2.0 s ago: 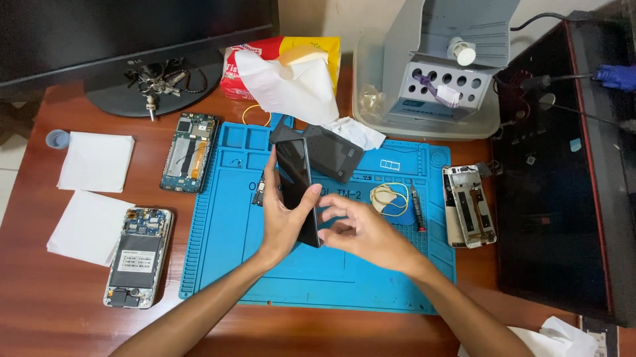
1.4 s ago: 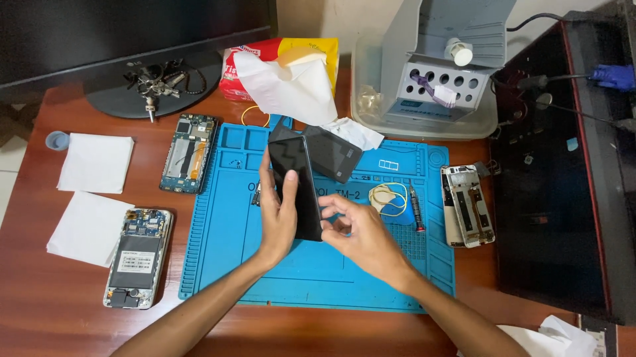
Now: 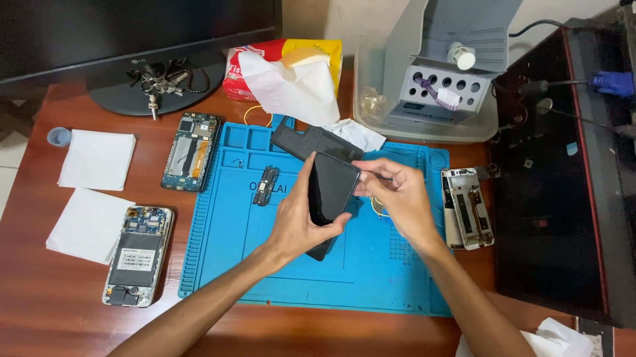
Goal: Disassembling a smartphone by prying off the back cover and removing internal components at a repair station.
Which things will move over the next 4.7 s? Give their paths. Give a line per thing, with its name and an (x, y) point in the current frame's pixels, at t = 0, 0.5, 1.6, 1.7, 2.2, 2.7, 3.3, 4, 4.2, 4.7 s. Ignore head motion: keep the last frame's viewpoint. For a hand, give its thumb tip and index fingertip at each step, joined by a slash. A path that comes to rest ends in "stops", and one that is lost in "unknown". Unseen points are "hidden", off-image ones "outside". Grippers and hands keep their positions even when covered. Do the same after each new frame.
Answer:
black smartphone: (329, 203) (326, 187) (334, 196) (334, 196) (332, 199) (332, 205) (314, 199) (319, 185) (330, 183) (318, 154)
left hand: (351, 217)/(314, 152) (333, 216)/(328, 146) (363, 225)/(355, 169) (363, 226)/(354, 163) (364, 232)/(354, 163) (362, 239)/(359, 163) (320, 225)/(342, 172) (317, 211)/(348, 178) (321, 208)/(363, 152) (311, 151)/(280, 103)
right hand: (362, 178)/(357, 165) (368, 191)/(356, 170) (370, 203)/(353, 173) (371, 202)/(355, 168) (371, 205)/(354, 166) (368, 198)/(354, 177) (369, 198)/(360, 189) (375, 214)/(352, 199) (383, 200)/(363, 183) (358, 210)/(345, 184)

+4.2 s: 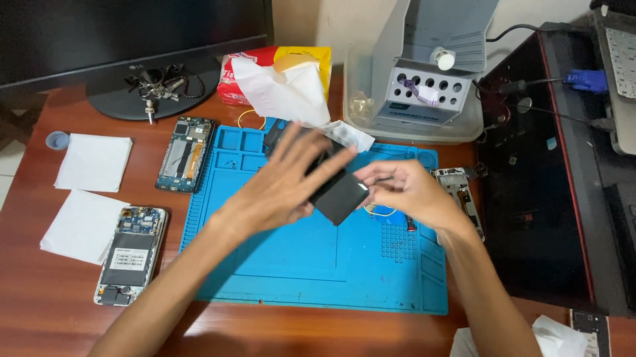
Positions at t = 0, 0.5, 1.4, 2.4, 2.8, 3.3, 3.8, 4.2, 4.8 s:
black smartphone: (320, 180) (307, 153) (329, 186) (338, 204) (337, 193) (340, 201) (334, 212) (318, 214) (318, 208)
left hand: (312, 206)/(350, 148) (300, 149)/(271, 104) (327, 176)/(306, 129) (362, 222)/(326, 148) (343, 223)/(328, 144) (334, 232)/(347, 165) (328, 240)/(352, 183) (313, 238)/(351, 192) (306, 223)/(343, 199)
right hand: (372, 197)/(351, 180) (347, 207)/(335, 182) (355, 188)/(353, 153) (368, 171)/(361, 161) (374, 179)/(364, 167) (371, 190)/(355, 159) (369, 189)/(361, 181) (371, 205)/(365, 202) (370, 218)/(355, 216)

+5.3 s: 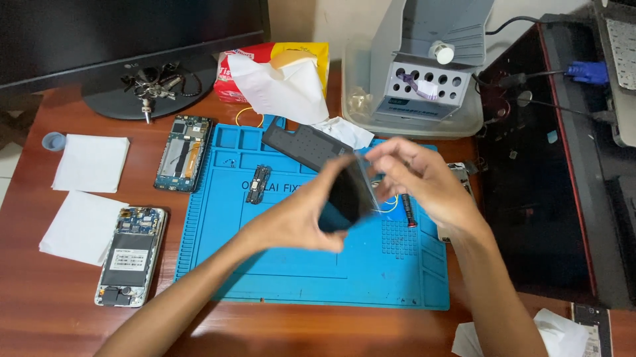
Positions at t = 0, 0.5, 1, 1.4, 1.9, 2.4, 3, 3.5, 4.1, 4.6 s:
black smartphone: (345, 198) (314, 174) (312, 178) (323, 193) (334, 183) (341, 188) (343, 193) (311, 230) (313, 212) (315, 193)
black phone rear frame with camera cover: hidden (319, 174) (320, 176) (335, 193) hidden hidden hidden (312, 230) (314, 212) (316, 193)
black precision screwdriver with red cap: (408, 206) (408, 206) (408, 206) (408, 206) (408, 206) (408, 206) (408, 206) (408, 206) (408, 205) (398, 169)
left hand: (341, 235)/(362, 161) (319, 180)/(305, 115) (313, 183)/(308, 118) (334, 202)/(324, 125) (339, 215)/(328, 132) (335, 216)/(339, 141) (335, 226)/(352, 148) (273, 231)/(356, 225) (279, 195)/(354, 209) (306, 172)/(351, 181)
right hand: (377, 166)/(364, 163) (322, 229)/(326, 169) (319, 233)/(323, 173) (356, 172)/(355, 143) (371, 181)/(362, 160) (384, 196)/(370, 177) (377, 183)/(367, 173) (402, 185)/(403, 194) (405, 204)/(413, 206) (383, 176)/(383, 175)

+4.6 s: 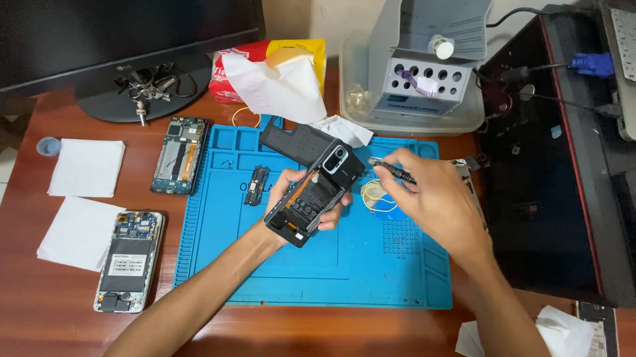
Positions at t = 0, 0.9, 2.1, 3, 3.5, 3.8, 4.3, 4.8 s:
black precision screwdriver with red cap: (396, 172) (388, 173) (385, 178) (389, 179) (386, 176) (384, 174) stops
left hand: (304, 172)/(350, 180) (309, 176)/(349, 188) (322, 187)/(351, 165) (320, 189)/(350, 163) (313, 183)/(346, 164) (297, 179)/(345, 178) (294, 178)/(342, 188) (297, 179)/(338, 191)
right hand: (383, 175)/(382, 173) (374, 171)/(372, 169) (376, 180)/(383, 175) (377, 169)/(380, 170) (378, 178)/(378, 166) (373, 178)/(371, 164) (367, 177)/(365, 164) (367, 178)/(364, 164)

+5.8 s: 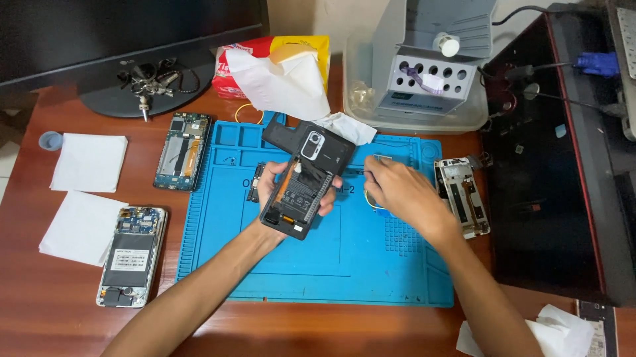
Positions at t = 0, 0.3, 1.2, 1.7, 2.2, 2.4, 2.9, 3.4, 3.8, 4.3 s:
black smartphone: (305, 184) (307, 185) (311, 192) (314, 195) (305, 181) (305, 183) (319, 197) stops
black phone rear frame with camera cover: (306, 184) (308, 185) (315, 192) (343, 205) (381, 235) (373, 243) stops
black precision screwdriver with red cap: (369, 174) (366, 173) (385, 178) hidden hidden hidden (406, 174) (408, 219) stops
left hand: (285, 163)/(333, 163) (289, 165)/(337, 167) (306, 172)/(349, 171) (328, 181)/(362, 174) (298, 168)/(345, 146) (301, 175)/(350, 155) (317, 194)/(355, 187) (321, 198)/(353, 164) (317, 202)/(338, 148) (317, 203)/(337, 149)
right hand: (374, 177)/(372, 182) (372, 178)/(368, 182) (355, 173)/(354, 143) (349, 171)/(354, 154) (355, 211)/(384, 184) (345, 216)/(381, 181) (406, 200)/(404, 182) (377, 174)/(366, 165) (352, 183)/(336, 173) (346, 187)/(332, 173)

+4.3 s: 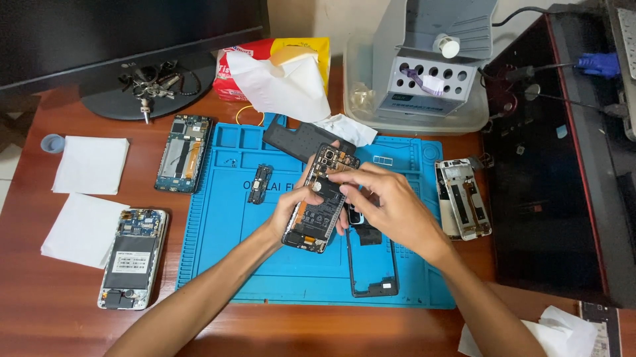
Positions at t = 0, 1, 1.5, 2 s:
black smartphone: (320, 198) (324, 200) (324, 202) (313, 221)
left hand: (318, 205)/(338, 150) (333, 200)/(346, 152) (329, 182)/(325, 154) (308, 207)/(299, 183)
right hand: (347, 189)/(333, 174) (357, 174)/(345, 169) (378, 179)/(369, 168) (372, 236)/(366, 195)

